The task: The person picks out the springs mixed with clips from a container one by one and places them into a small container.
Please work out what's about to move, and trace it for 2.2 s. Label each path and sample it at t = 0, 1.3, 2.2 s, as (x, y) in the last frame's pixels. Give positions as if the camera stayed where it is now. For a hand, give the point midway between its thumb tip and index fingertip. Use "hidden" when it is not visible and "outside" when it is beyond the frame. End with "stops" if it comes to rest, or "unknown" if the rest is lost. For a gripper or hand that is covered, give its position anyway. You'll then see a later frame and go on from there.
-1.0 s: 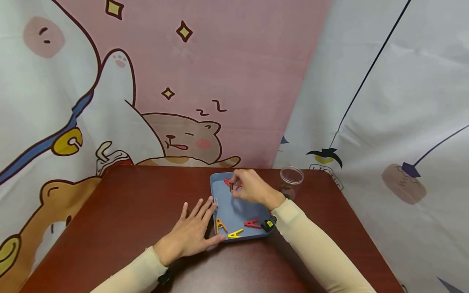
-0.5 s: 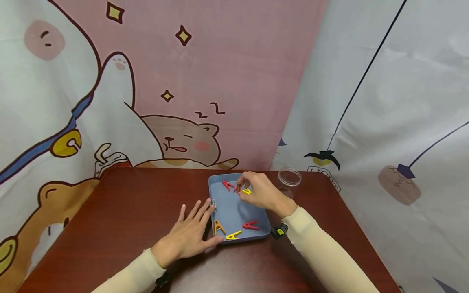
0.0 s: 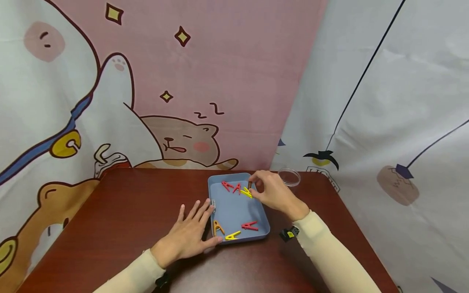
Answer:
small dark metal spring: (250, 185) (283, 175) hidden
right hand: (254, 188) (290, 176) unknown

